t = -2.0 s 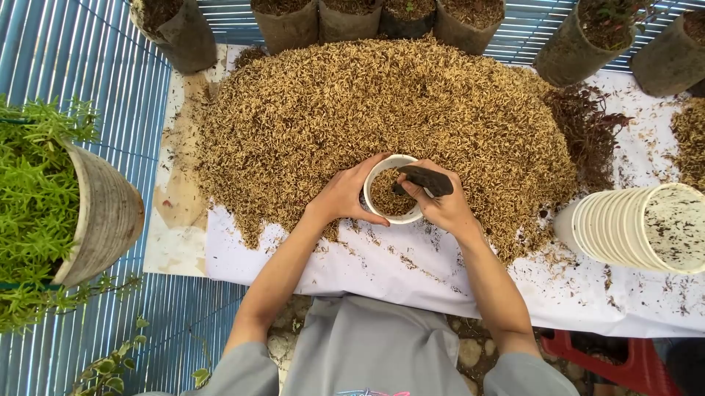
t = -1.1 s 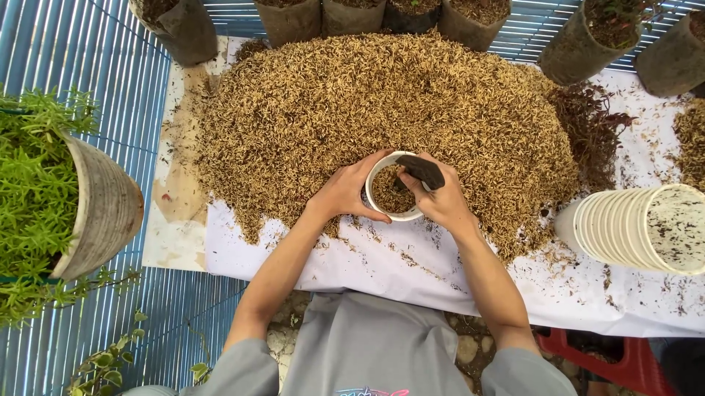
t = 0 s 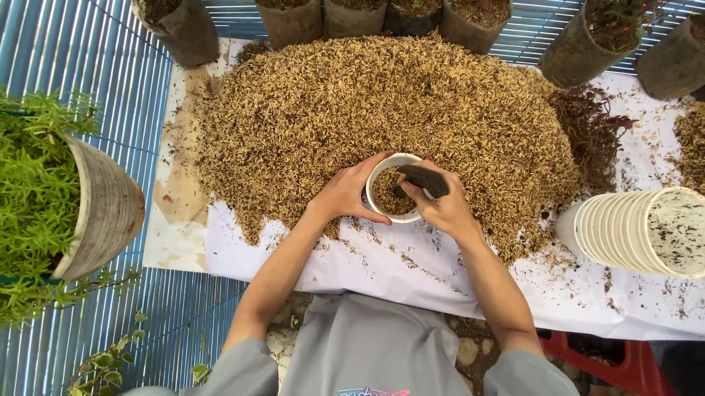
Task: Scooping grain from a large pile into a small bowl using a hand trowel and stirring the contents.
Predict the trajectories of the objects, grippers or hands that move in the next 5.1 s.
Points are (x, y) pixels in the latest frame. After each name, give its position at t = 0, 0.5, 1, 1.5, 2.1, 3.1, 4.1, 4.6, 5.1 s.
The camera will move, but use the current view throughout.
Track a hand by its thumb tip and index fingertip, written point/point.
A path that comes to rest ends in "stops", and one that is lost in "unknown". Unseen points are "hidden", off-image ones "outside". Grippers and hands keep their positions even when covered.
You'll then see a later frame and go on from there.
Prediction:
black hand trowel: (422, 180) (463, 148) (503, 123) (426, 115) (442, 112) (425, 118) (437, 157) (426, 176) (420, 173)
right hand: (402, 183)/(398, 182) (425, 158)/(431, 147) (516, 131)/(538, 131) (433, 124)/(436, 134) (447, 118)/(445, 117) (431, 131)/(438, 135) (400, 173)/(404, 169) stops

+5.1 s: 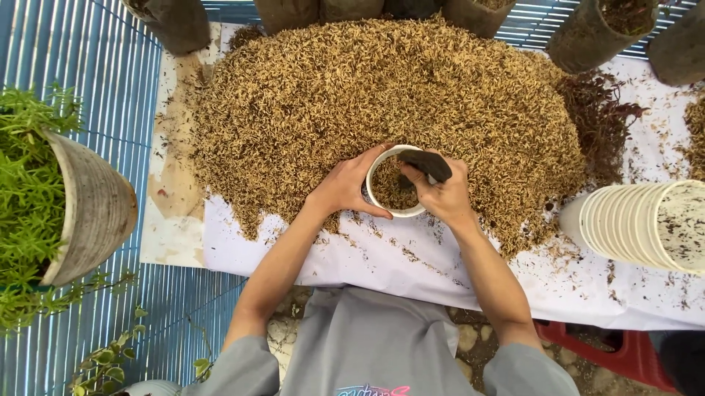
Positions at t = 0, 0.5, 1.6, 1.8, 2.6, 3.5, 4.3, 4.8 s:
black hand trowel: (423, 166) (421, 173) (429, 169) (429, 169) (423, 173) (482, 142) (457, 135) (457, 135)
left hand: (392, 220)/(394, 144) (390, 220)/(392, 144) (392, 221)/(394, 146) (391, 221)/(394, 145) (392, 223)/(396, 144) (409, 210)/(397, 190) (490, 157)/(507, 145) (597, 140)/(612, 127)
right hand: (405, 165)/(403, 166) (401, 174)/(399, 175) (405, 167)/(405, 173) (406, 167)/(407, 173) (405, 170)/(402, 174) (444, 143)/(439, 149) (477, 152)/(490, 143) (601, 138)/(632, 133)

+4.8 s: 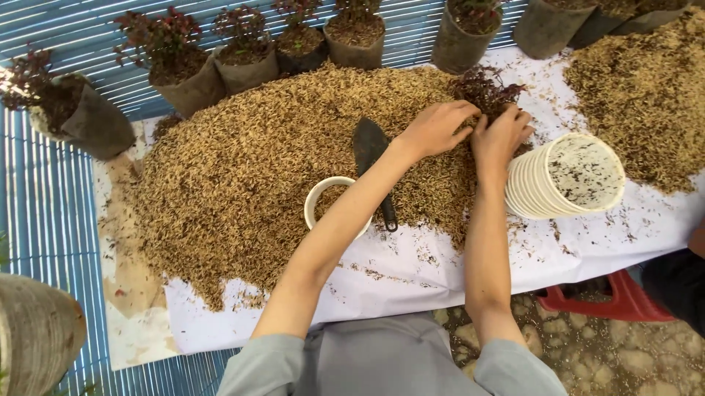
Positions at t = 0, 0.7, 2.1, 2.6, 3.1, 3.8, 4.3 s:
small dark red seedling: hidden (467, 90) (322, 168) (320, 209) (326, 208) stops
left hand: (471, 127)/(479, 112) (451, 108)/(456, 98) (331, 187)/(330, 177) (319, 220)/(313, 208) (325, 218)/(322, 211) stops
right hand: (485, 121)/(504, 110) (474, 105)/(478, 104) (326, 193)/(326, 189) (334, 218)/(327, 211) (335, 222)/(323, 208) (337, 214)/(331, 203) (345, 212)/(342, 210)

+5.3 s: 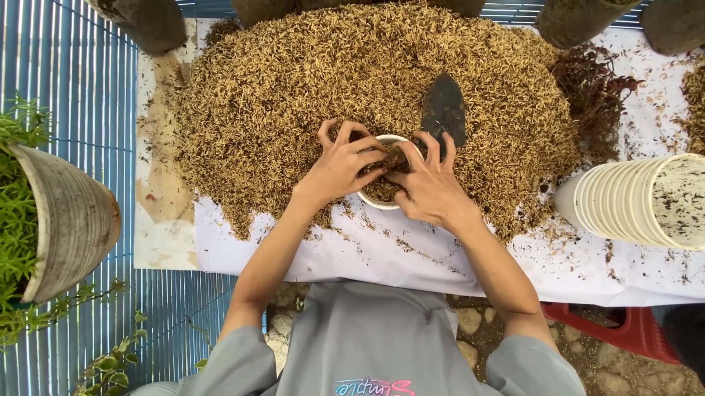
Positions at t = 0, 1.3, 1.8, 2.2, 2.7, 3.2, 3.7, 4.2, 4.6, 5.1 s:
left hand: (382, 170)/(384, 161) (372, 171)/(377, 164) (373, 180)/(379, 170) (377, 172)/(383, 163) (369, 178)/(376, 166) (380, 186)/(381, 171) (380, 180)/(381, 167) (377, 181)/(374, 162) (379, 172)/(378, 164) (385, 176)/(389, 164)
right hand: (401, 199)/(395, 185) (386, 185)/(400, 176) (396, 188)/(403, 179) (397, 177)/(402, 166) (386, 186)/(399, 179) (395, 189)/(404, 178) (400, 187)/(398, 163) (401, 182)/(401, 155) (395, 178)/(403, 153) (444, 159)/(458, 148)

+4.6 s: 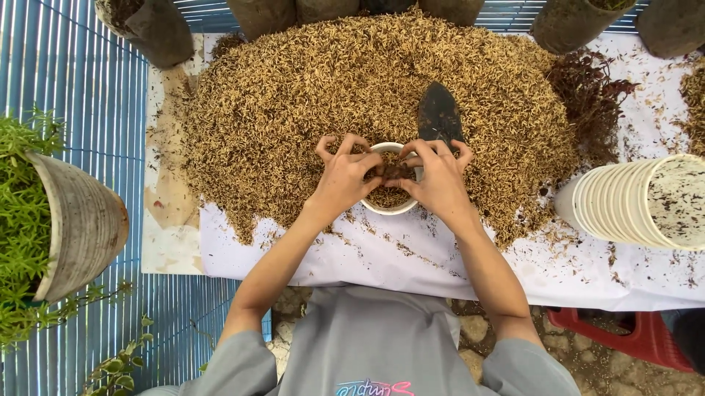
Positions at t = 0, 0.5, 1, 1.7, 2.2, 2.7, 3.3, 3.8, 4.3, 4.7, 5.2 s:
black hand trowel: (439, 124) (439, 124) (447, 127) (440, 91) (436, 102) (438, 98) (433, 145) (430, 108) (419, 89) (454, 83) (443, 133)
left hand: (379, 177)/(377, 169) (384, 181)/(388, 170) (387, 183)/(384, 172) (389, 182)/(385, 170) (390, 180)/(385, 170) (383, 178)/(383, 169) (382, 183)/(385, 175) (387, 183)/(391, 175) (388, 180)/(392, 170) (386, 183)/(388, 175) (383, 183)/(386, 175)
right hand: (394, 183)/(401, 158) (441, 164)/(455, 153) (462, 166)/(472, 141) (473, 104)/(463, 81) (453, 115)/(450, 100) (451, 115)/(458, 97) (462, 154)/(461, 139) (457, 130)/(462, 111) (435, 117)/(454, 79) (433, 116)/(434, 101) (408, 142)/(409, 133)

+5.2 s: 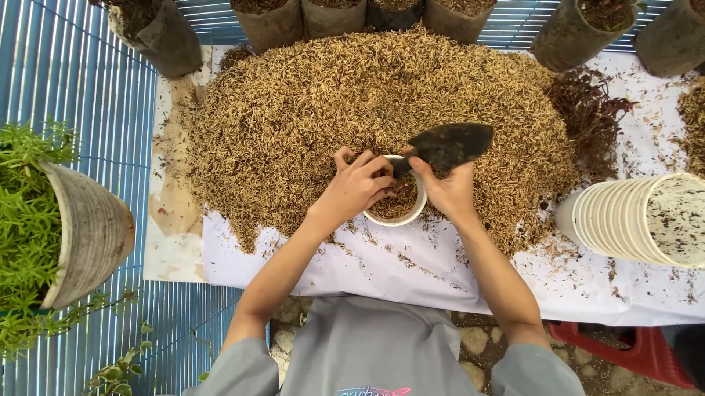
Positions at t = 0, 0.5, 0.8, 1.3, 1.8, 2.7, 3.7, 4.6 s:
black hand trowel: (445, 148) (440, 164) (446, 170) (438, 156) (421, 133) (433, 214) (439, 201) (435, 174)
right hand: (410, 156)/(411, 147) (417, 164)/(415, 162) (420, 166)/(415, 166) (408, 157)/(403, 155) (392, 145)/(395, 145) (411, 208)/(411, 205) (419, 193)/(413, 189) (412, 167)/(406, 171)

